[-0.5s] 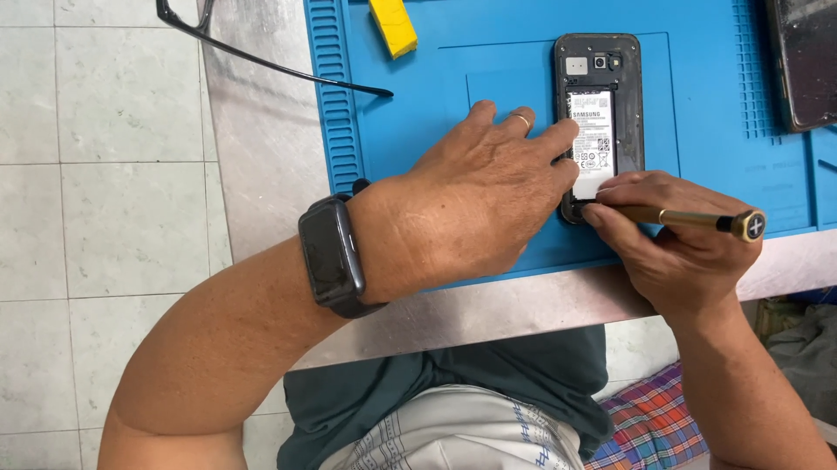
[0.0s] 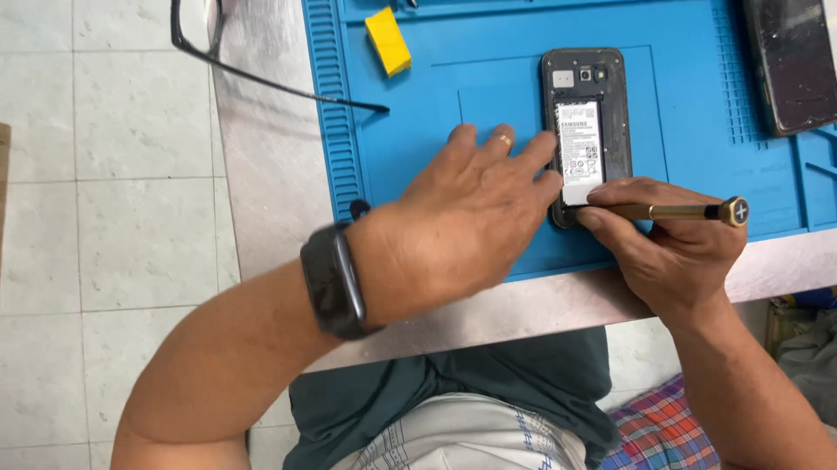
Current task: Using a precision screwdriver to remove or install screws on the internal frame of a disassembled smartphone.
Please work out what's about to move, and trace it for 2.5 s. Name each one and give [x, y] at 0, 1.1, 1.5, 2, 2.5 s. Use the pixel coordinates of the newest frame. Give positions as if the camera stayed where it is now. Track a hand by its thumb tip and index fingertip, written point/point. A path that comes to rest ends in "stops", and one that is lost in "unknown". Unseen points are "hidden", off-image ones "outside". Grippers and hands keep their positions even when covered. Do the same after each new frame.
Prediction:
gold precision screwdriver: [663, 211] [677, 63] [650, 52] [629, 43] [622, 37]
left hand: [512, 212]/[538, 193] [505, 250]/[537, 207] [501, 248]/[534, 209] [503, 254]/[526, 208] [496, 242]/[511, 212]
right hand: [587, 210]/[603, 201] [624, 56]/[611, 89] [600, 52]/[595, 80] [587, 68]/[573, 68] [577, 67]/[575, 69]

